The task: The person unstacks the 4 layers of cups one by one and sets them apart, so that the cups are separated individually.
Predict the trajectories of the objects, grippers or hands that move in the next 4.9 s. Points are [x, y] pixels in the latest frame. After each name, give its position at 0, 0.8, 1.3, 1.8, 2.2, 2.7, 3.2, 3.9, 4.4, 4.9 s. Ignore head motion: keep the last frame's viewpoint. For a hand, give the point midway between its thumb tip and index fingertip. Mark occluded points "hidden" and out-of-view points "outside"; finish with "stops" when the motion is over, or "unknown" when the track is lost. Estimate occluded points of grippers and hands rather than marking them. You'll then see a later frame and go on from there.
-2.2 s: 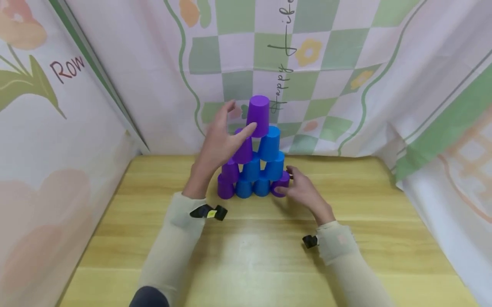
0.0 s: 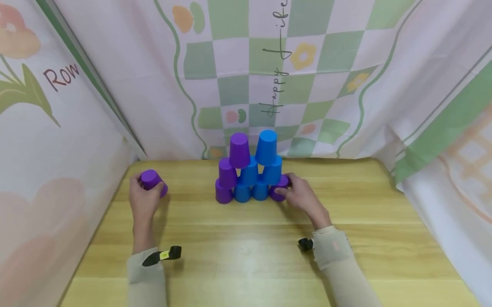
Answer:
purple plastic cup: [153, 182] [150, 196] stops
purple plastic cup: [240, 150] [240, 150] [240, 150] [240, 150] [240, 150] [240, 150] [240, 150] [237, 148] [236, 148] [228, 149]
left hand: [164, 179] [160, 193] [161, 195] [158, 190] [152, 177] [180, 161] [235, 148] [251, 144] [250, 144] [243, 145]

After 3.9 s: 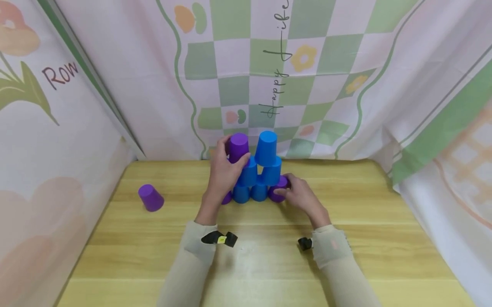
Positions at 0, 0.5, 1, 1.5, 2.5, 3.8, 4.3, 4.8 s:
purple plastic cup: [239, 149] [237, 149] [231, 149] [220, 152] [182, 166] [170, 185] stops
left hand: [251, 145] [250, 145] [243, 146] [231, 149] [193, 164] [181, 183] [178, 178] [180, 165]

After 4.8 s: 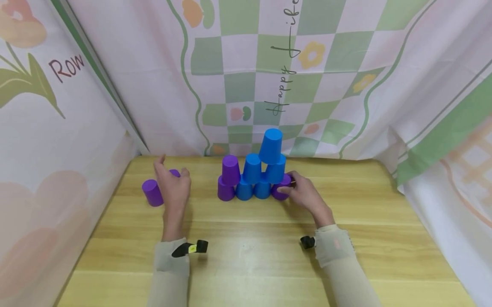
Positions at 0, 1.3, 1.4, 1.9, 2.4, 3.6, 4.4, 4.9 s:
blue plastic cup: [271, 146] [271, 146] [271, 146] [271, 145] [271, 145] [231, 152] [192, 161] [185, 163]
left hand: [185, 161] [269, 141] [272, 140] [278, 141] [281, 141] [241, 148] [203, 159] [195, 161]

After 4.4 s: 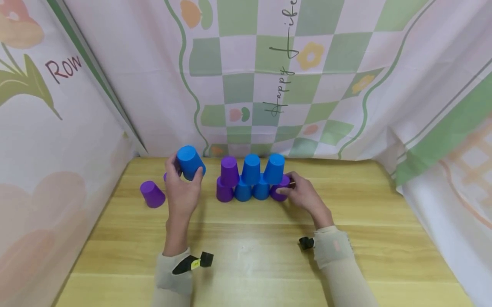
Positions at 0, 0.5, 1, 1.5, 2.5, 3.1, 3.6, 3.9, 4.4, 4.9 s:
blue plastic cup: [191, 162] [183, 163] [185, 172] [192, 183] [192, 186] stops
left hand: [201, 160] [193, 162] [197, 169] [202, 177] [201, 181] [199, 169] [233, 162] [240, 164] stops

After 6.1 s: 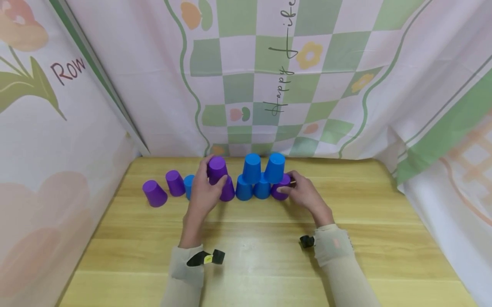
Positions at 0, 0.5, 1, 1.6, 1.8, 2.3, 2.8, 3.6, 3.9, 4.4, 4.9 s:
purple plastic cup: [218, 170] [207, 170] [187, 172] [167, 179] [163, 184] [166, 196] [170, 201] stops
left hand: [230, 165] [220, 165] [201, 168] [179, 175] [175, 179] [175, 191] [179, 196] [179, 196] [179, 194] [179, 183] [204, 170]

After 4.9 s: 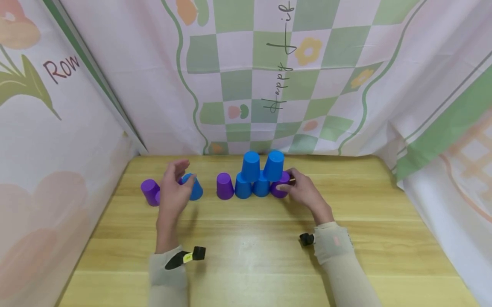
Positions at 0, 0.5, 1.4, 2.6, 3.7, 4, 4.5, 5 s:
blue plastic cup: [251, 166] [251, 166] [250, 166] [249, 165] [233, 169] [225, 170] [212, 176] [203, 179]
left hand: [202, 169] [238, 165] [260, 160] [261, 160] [245, 163] [237, 165] [223, 170] [214, 174]

